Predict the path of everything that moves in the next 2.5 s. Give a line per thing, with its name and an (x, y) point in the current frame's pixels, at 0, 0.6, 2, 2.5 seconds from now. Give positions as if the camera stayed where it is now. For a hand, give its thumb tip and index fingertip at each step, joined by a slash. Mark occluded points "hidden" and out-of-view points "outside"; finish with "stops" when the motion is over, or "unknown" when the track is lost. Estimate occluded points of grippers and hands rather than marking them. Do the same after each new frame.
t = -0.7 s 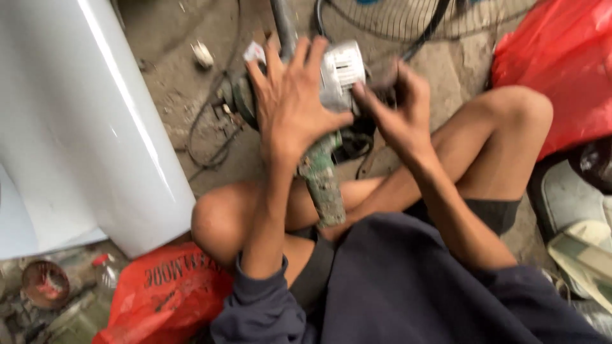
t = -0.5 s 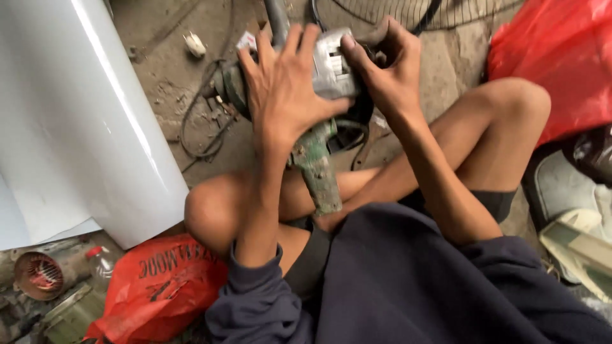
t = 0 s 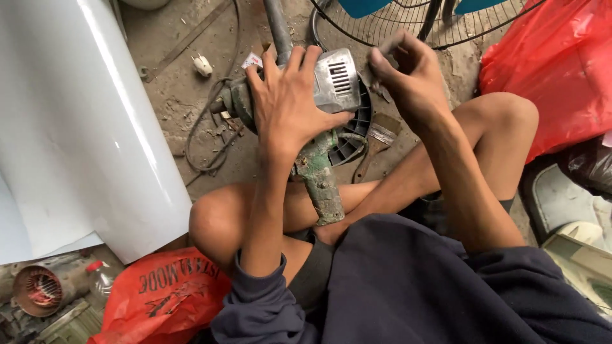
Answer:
small piece of sandpaper: (386, 50) (360, 87) (364, 80) (364, 87)
left hand: (349, 115)/(315, 50) (375, 116)/(331, 60) (335, 56)/(275, 39) (327, 53)/(271, 37)
right hand: (370, 58)/(379, 58) (367, 87)/(370, 72) (350, 88)/(366, 72) (350, 87)/(371, 58)

